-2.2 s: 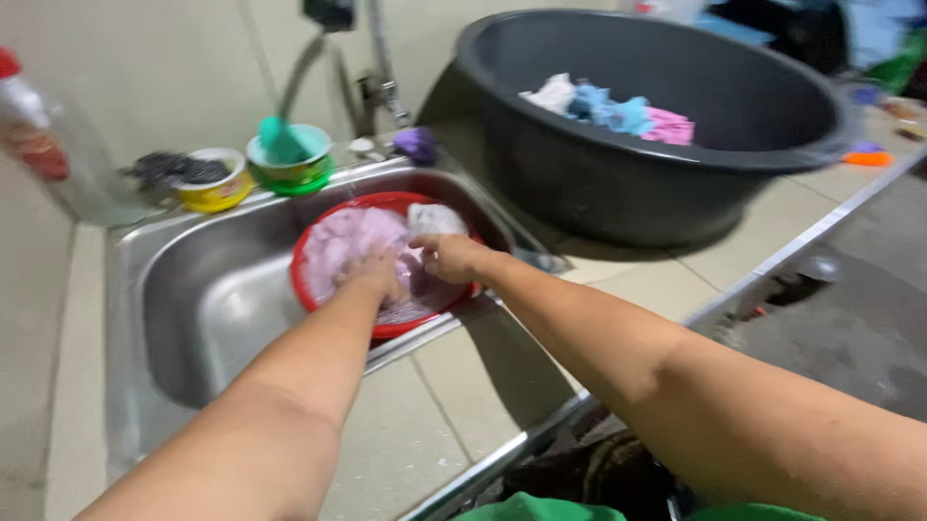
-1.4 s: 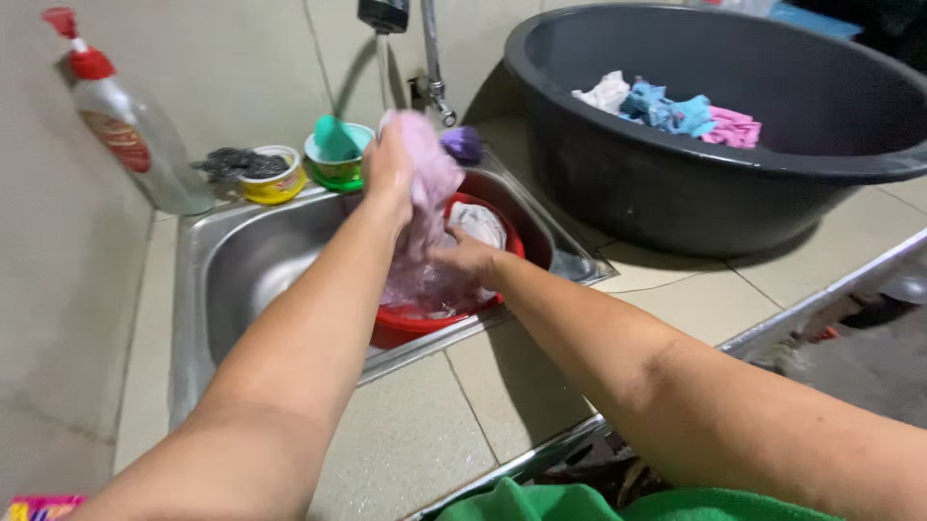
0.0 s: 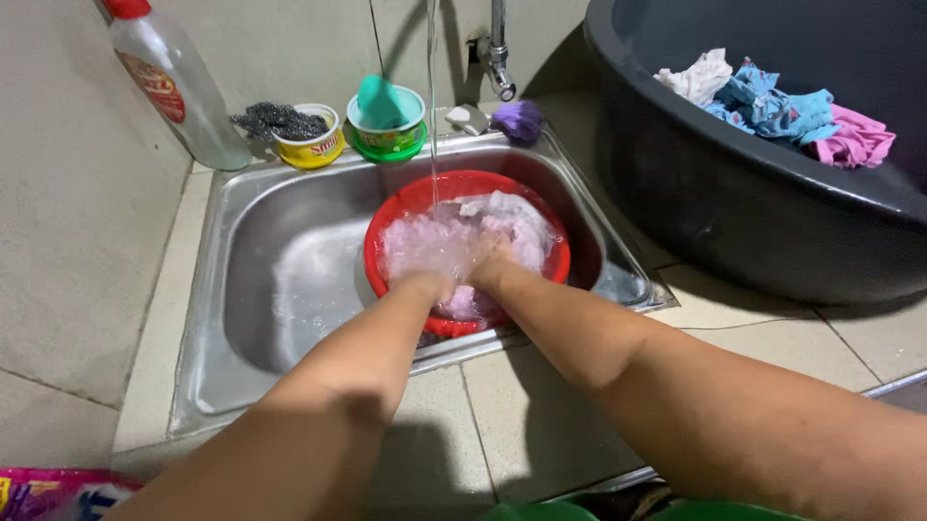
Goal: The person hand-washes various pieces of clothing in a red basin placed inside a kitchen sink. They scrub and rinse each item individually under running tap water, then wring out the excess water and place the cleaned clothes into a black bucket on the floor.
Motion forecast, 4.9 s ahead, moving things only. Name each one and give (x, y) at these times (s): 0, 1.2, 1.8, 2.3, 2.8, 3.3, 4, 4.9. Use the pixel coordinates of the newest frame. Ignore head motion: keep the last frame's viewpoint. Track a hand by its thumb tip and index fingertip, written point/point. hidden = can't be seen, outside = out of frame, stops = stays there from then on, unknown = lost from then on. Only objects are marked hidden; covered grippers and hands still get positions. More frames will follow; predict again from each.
pale pink garment: (439, 258) (458, 276) (444, 255) (462, 245) (450, 255) (460, 265) (467, 197) (463, 269)
left hand: (452, 284)/(440, 258) (456, 271)/(437, 230) (403, 193)/(380, 208) (454, 211)/(398, 178) (456, 296)/(457, 239) (469, 269)/(443, 222) (429, 191)/(423, 176) (459, 262)/(445, 229)
right hand: (460, 274)/(462, 253) (463, 262)/(460, 232) (433, 197)/(444, 206) (482, 164)/(503, 159) (489, 297)/(471, 256) (454, 241)/(467, 223) (503, 34)/(516, 13) (461, 248)/(467, 231)

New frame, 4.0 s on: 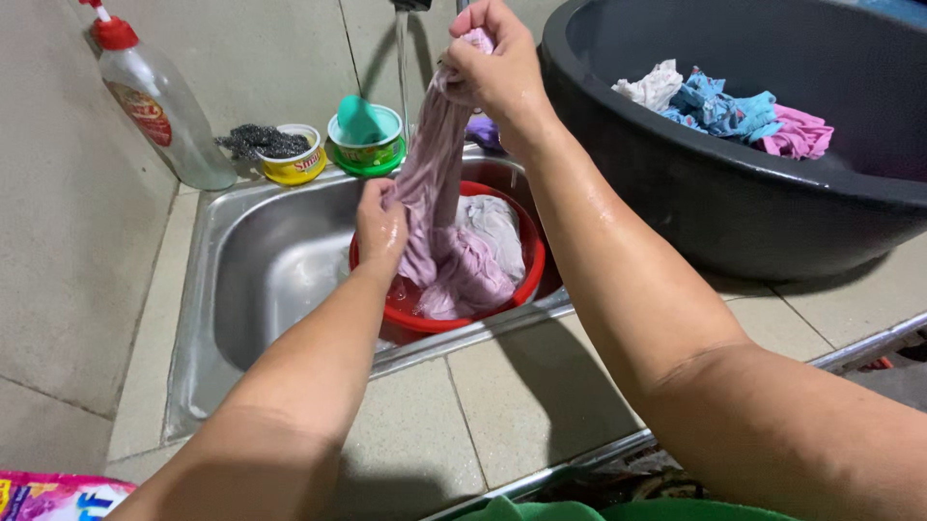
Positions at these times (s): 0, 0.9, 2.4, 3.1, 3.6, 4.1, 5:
pale pink garment: (435, 203) (440, 275) (454, 133) (443, 266) (447, 261) (448, 138) (409, 176)
left hand: (401, 202)/(395, 188) (435, 269)/(421, 239) (335, 76)/(363, 79) (448, 303)/(433, 283) (461, 299)/(429, 264) (416, 184)/(400, 173) (366, 176)/(377, 175)
right hand: (451, 53)/(462, 35) (436, 254)/(442, 238) outside (465, 300)/(460, 281) (450, 216)/(454, 196) (527, 4)/outside (462, 152)/(454, 149)

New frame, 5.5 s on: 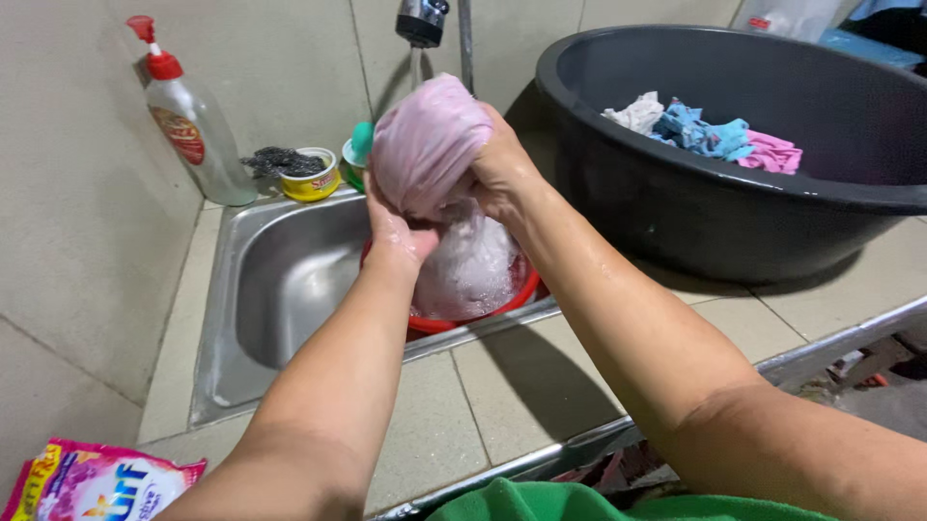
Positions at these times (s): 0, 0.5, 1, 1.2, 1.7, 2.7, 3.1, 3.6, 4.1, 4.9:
pale pink garment: (427, 148) (453, 185) (445, 193) (446, 180) (444, 191) (546, 219) (804, 311) outside outside outside
left hand: (368, 156)/(418, 147) (415, 154)/(421, 153) (394, 176)/(417, 197) (398, 147)/(446, 174) (415, 153)/(422, 158) (532, 185)/(552, 188) (782, 261)/(790, 262) outside outside/(793, 441) (707, 339)/(700, 319)
right hand: (447, 123)/(444, 113) (518, 153)/(458, 183) (464, 150)/(442, 164) (455, 136)/(457, 141) (454, 142)/(423, 166) (582, 178)/(548, 184) (859, 277)/(779, 272) outside (885, 508)/outside (673, 296)/(682, 273)

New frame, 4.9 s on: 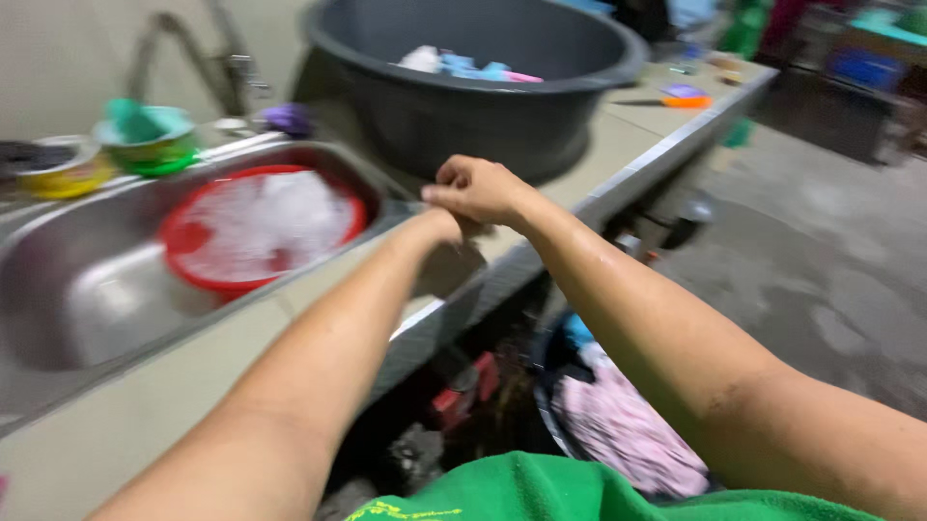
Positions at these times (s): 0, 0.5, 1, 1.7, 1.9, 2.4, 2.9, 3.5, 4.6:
white garment: (285, 214) (291, 220) (270, 220) (285, 221) (271, 233) (247, 213) (247, 201) (224, 161) (238, 194)
left hand: (484, 239)/(482, 228) (274, 242)/(264, 248) (240, 197)/(249, 219) (231, 206)/(242, 218) (237, 218)/(217, 231) (214, 187)/(250, 200) (200, 157)/(218, 177) (187, 154)/(221, 170) (212, 160)/(227, 168)
right hand: (431, 200)/(444, 186) (303, 201)/(315, 203) (265, 216)/(268, 226) (232, 205)/(241, 215) (256, 198)/(284, 196) (238, 199)/(237, 200) (226, 156)/(222, 176) (248, 141)/(250, 166) (227, 164)/(243, 170)

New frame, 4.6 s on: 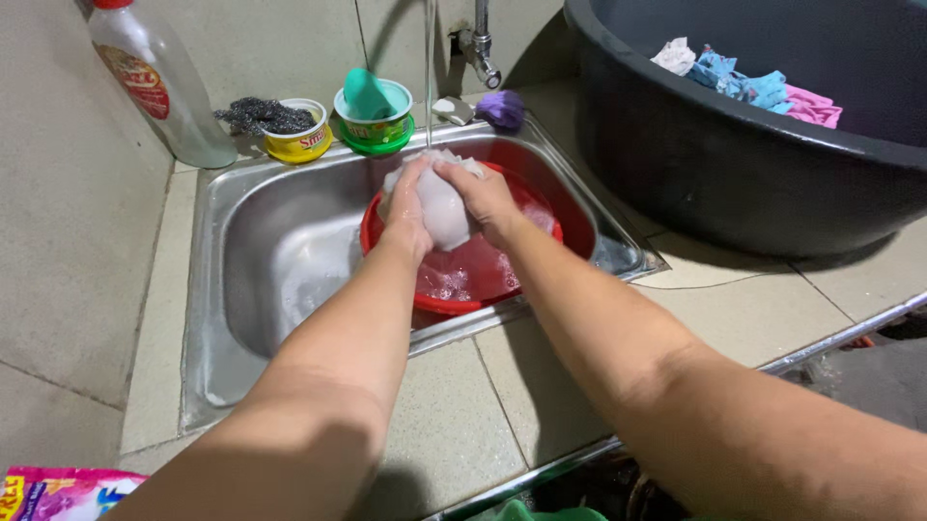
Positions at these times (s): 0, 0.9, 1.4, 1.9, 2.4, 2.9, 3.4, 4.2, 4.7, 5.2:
white garment: (440, 200) (451, 143) (439, 117) (434, 111) (449, 122) (463, 121) (696, 38) outside outside (812, 496)
left hand: (420, 154)/(427, 159) (426, 86)/(426, 95) (409, 67)/(433, 74) (424, 55)/(423, 89) (441, 66)/(443, 90) (457, 60)/(456, 85) outside outside (796, 488)/(743, 448) (925, 271)/(861, 264)
right hand: (439, 166)/(445, 167) (456, 88)/(442, 109) (445, 52)/(439, 72) (439, 57)/(439, 71) (462, 65)/(433, 82) (473, 64)/(442, 89) outside outside outside/(843, 506) outside

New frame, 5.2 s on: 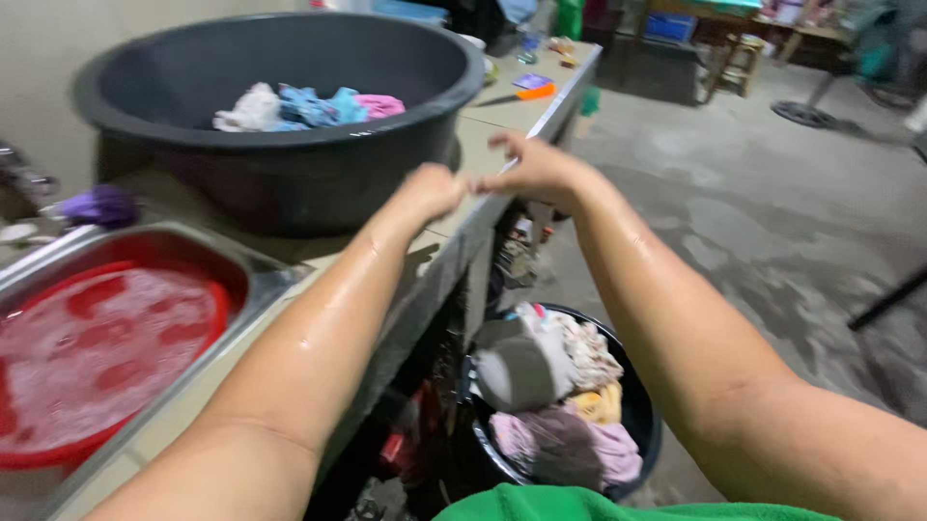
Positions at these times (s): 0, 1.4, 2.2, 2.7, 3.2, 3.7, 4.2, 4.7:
bunch of blue, pink and white clothes: (314, 109) (301, 123) (303, 119) (313, 117) (315, 132) (297, 119) (77, 30) outside
left hand: (472, 183)/(453, 195) (302, 139)/(275, 132) (300, 127)/(257, 110) (322, 158)/(282, 107) (312, 181)/(291, 161) (289, 115)/(268, 119) outside outside
right hand: (480, 191)/(491, 145) (322, 153)/(347, 137) (310, 137)/(346, 100) (321, 145)/(343, 112) (327, 158)/(340, 142) (289, 97)/(311, 110) outside outside

